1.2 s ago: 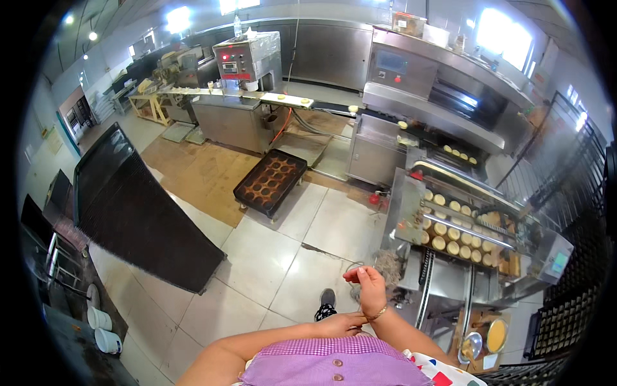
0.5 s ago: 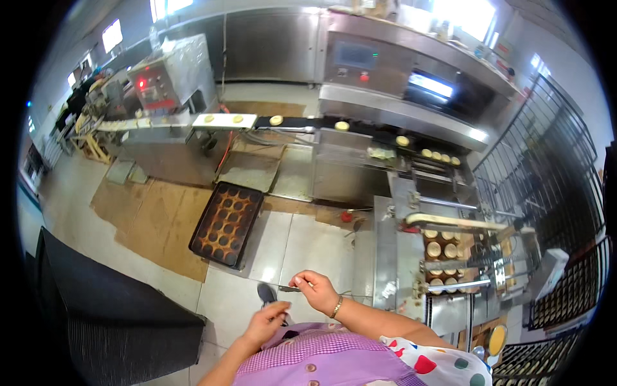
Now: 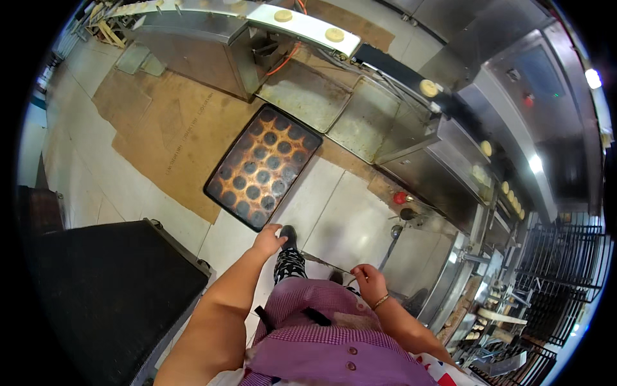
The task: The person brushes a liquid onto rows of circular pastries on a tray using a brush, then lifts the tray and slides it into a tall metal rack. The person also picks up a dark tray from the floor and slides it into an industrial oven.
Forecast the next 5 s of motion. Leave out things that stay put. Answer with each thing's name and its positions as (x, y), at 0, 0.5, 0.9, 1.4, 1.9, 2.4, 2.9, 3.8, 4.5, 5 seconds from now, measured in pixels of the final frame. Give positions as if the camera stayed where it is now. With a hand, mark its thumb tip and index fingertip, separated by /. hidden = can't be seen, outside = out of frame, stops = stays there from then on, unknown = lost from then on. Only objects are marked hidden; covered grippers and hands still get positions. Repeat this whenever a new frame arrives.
dark baking tray with round marks: (262, 166) (265, 164) (266, 163) (289, 165) (222, 172) (275, 161) (424, 194) (444, 194) (467, 208) (511, 235)
dark baking tray with round marks: hidden hidden hidden (314, 171) (310, 187) (518, 239) (564, 240) (580, 159) (583, 165) (583, 165)
left hand: (286, 240)/(280, 228) (288, 209)/(281, 201) (280, 204)/(280, 203) (287, 211)/(283, 210) (180, 224)/(175, 236) (207, 205)/(193, 206) (418, 185)/(402, 176) (446, 180)/(435, 178) (464, 212)/(455, 204) (473, 200)/(467, 179)
right hand: (357, 270)/(355, 272) (351, 248)/(350, 249) (350, 238)/(349, 239) (303, 199)/(301, 198) (330, 210)/(330, 205) (484, 284)/(489, 277) (545, 280)/(547, 276) (562, 149)/(562, 166) (480, 219)/(462, 216) (513, 281)/(513, 271)

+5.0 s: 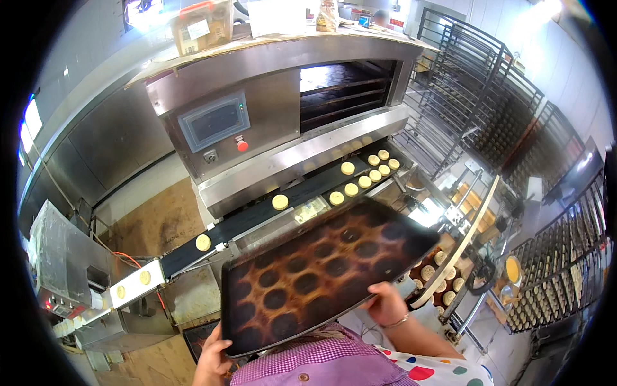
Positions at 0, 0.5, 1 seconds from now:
dark baking tray with round marks: (323, 274) (385, 123) (347, 81)
left hand: (230, 344)/(234, 319) (339, 160)/(333, 130) (305, 150)/(299, 141)
right hand: (375, 288)/(364, 282) (421, 157)/(441, 147) (341, 84)/(363, 86)

